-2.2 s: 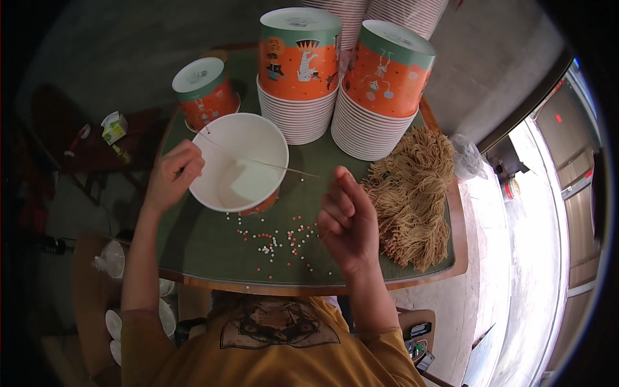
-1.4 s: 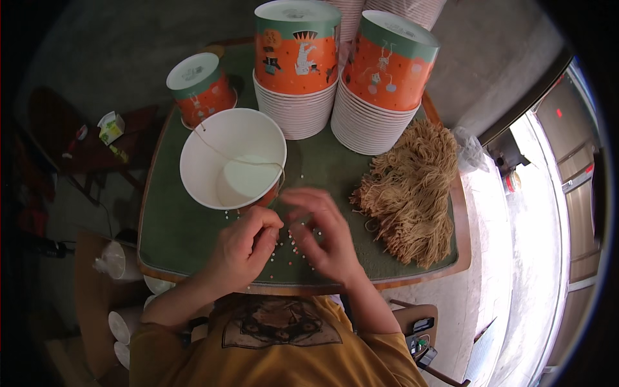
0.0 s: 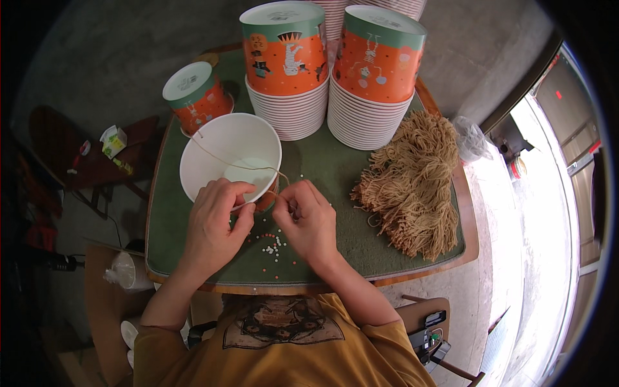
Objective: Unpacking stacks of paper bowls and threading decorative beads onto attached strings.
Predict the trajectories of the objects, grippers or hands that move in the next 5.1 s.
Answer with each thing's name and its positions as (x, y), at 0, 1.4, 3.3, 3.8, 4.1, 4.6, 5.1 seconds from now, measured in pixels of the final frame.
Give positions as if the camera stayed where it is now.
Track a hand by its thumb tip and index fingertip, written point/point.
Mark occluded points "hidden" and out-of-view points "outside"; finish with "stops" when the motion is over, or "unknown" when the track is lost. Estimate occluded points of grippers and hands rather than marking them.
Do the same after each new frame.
tan twine string: (253, 168) (279, 165) (273, 151) (275, 154) (277, 160) (279, 164) (279, 169)
left hand: (249, 208)/(249, 191) (264, 171)/(263, 174) (271, 175)/(272, 181) (272, 177)/(274, 180) (271, 178)/(271, 180) (270, 185)/(267, 180) (272, 177)/(271, 175)
right hand: (278, 204)/(287, 201) (296, 194)/(291, 181) (281, 189)/(285, 178) (284, 190)/(288, 178) (283, 191)/(286, 177) (284, 187)/(288, 179) (276, 194)/(281, 187)

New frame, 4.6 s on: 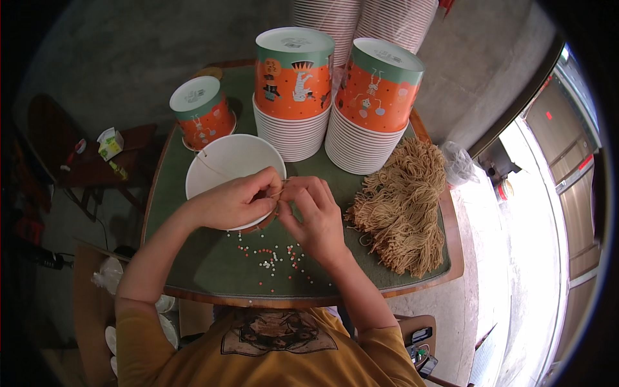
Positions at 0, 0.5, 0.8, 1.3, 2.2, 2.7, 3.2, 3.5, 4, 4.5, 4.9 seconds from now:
tan twine string: (282, 184) (282, 189) (279, 197) (281, 197) (225, 185) (224, 186) (224, 189) (227, 188) (226, 188) (218, 186) (221, 183)
left hand: (272, 203)/(270, 198) (275, 196)/(274, 194) (274, 197)/(275, 193) (271, 201)/(274, 194) (275, 208)/(283, 193) (270, 212)/(271, 205) (266, 215)/(264, 209) (267, 213)/(265, 207) (268, 213)/(267, 207) (274, 211)/(270, 204) (276, 210)/(274, 192)
right hand: (285, 206)/(290, 198) (278, 212)/(283, 205) (278, 216)/(280, 208) (285, 217)/(280, 205) (285, 212)/(291, 205) (284, 217)/(292, 212) (281, 221)/(287, 217) (280, 221)/(287, 216) (279, 220)/(286, 215) (278, 218)/(287, 215) (282, 213)/(289, 209)

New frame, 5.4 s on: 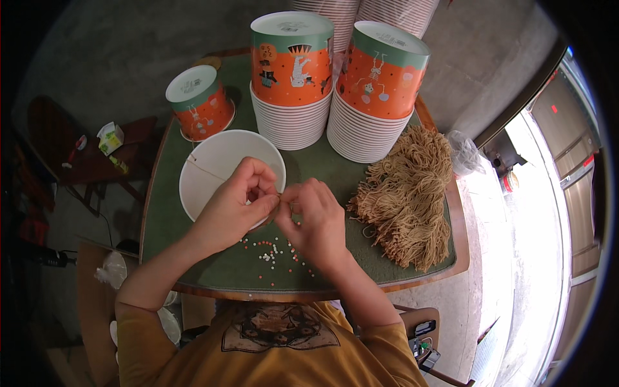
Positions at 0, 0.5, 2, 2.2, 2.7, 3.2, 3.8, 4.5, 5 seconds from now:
orange and green paper bucket: (232, 178) (232, 178) (236, 172) (235, 172) (238, 174) (235, 177) (236, 168) (245, 159) (169, 131)
tan twine string: (219, 178) (217, 178) (219, 161) (219, 160) (245, 183) (242, 189) (235, 189) (267, 148) (221, 122)
left hand: (275, 199)/(271, 182) (274, 199)/(270, 182) (260, 210)/(263, 202) (256, 210)/(259, 202) (241, 223)/(242, 218) (251, 235)/(260, 236) (237, 213)/(243, 218) (213, 197)/(213, 180) (129, 213)/(118, 114)
right hand: (286, 203)/(287, 195) (285, 204)/(288, 201) (268, 234)/(271, 228) (267, 238)/(269, 230) (266, 245)/(274, 239) (265, 265)/(262, 259) (260, 277)/(253, 274) (284, 193)/(281, 176) (246, 78)/(253, 94)

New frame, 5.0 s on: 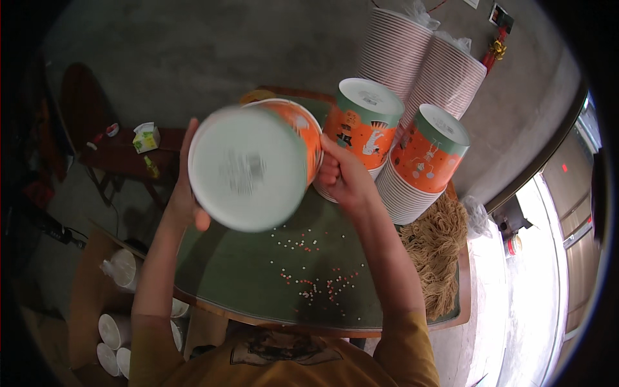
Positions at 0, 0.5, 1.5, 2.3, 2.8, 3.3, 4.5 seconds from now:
orange and green paper bucket: (255, 164) (251, 99) (262, 125) (261, 135) (255, 144) stops
tan twine string: (297, 169) (264, 138) (262, 164) (262, 174) (287, 179) stops
orange and green paper bucket: (362, 124) (362, 124) (362, 124) (362, 124) (362, 124) (359, 120) (340, 209)
left hand: (204, 233)/(196, 126) (244, 120)/(207, 68) (258, 132)/(227, 96) (256, 145)/(232, 113) (235, 158)/(212, 127) (328, 199)/(327, 164) (329, 255)/(348, 243)
right hand: (327, 135)/(329, 151) (282, 110)/(290, 103) (282, 134)/(290, 124) (278, 154)/(290, 139) (313, 157)/(316, 134) (372, 115)/(378, 104) (411, 246)/(412, 237)

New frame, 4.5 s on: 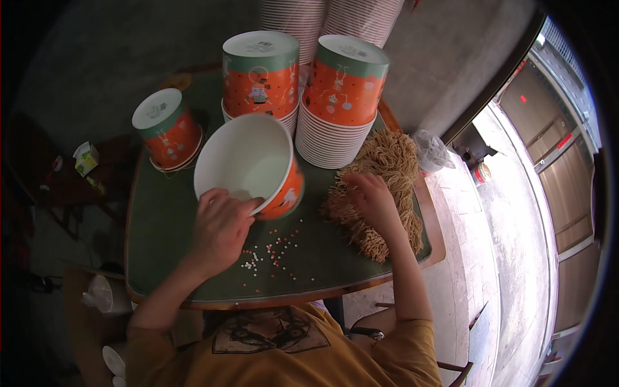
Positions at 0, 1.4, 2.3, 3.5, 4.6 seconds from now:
orange and green paper bucket: (250, 167) (261, 183) stops
tan twine string: hidden (319, 237) (312, 242) (331, 230) (289, 201)
left hand: (250, 220)/(261, 201) (263, 260)/(261, 241) (252, 262)/(248, 278) (271, 227)/(286, 209) (280, 191)/(281, 189)
right hand: (351, 189)/(349, 179) (268, 255)/(269, 251) (262, 269)/(264, 262) (283, 221)/(294, 217) (292, 211)/(297, 200)

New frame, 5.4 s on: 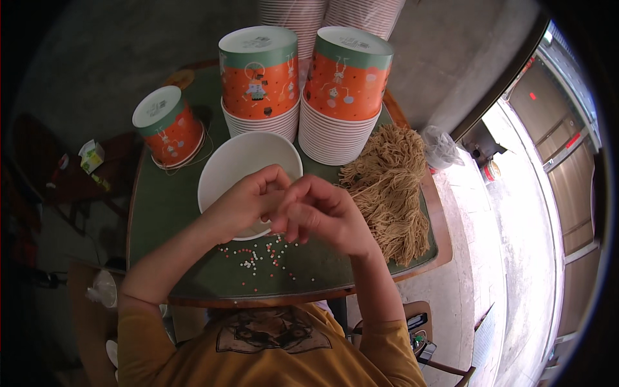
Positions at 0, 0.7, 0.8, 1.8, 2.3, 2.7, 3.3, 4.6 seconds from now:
orange and green paper bucket: (251, 184) (265, 187) (268, 187) (271, 183) stops
tan twine string: (271, 219) (307, 202) (312, 200) (314, 200) (317, 207) (315, 209) stops
left hand: (291, 196)/(288, 198) (313, 202)/(317, 201) (315, 203)/(319, 203) (308, 201)/(314, 197) (309, 207)/(314, 192) (303, 212)/(308, 203) (301, 210)/(301, 204) (305, 212)/(308, 191)
right hand: (293, 203)/(288, 202) (310, 169)/(304, 171) (314, 168)/(308, 170) (309, 220)/(314, 213) (315, 215)/(323, 201) (311, 216)/(319, 208) (308, 219)/(319, 212) (314, 212)/(320, 205)

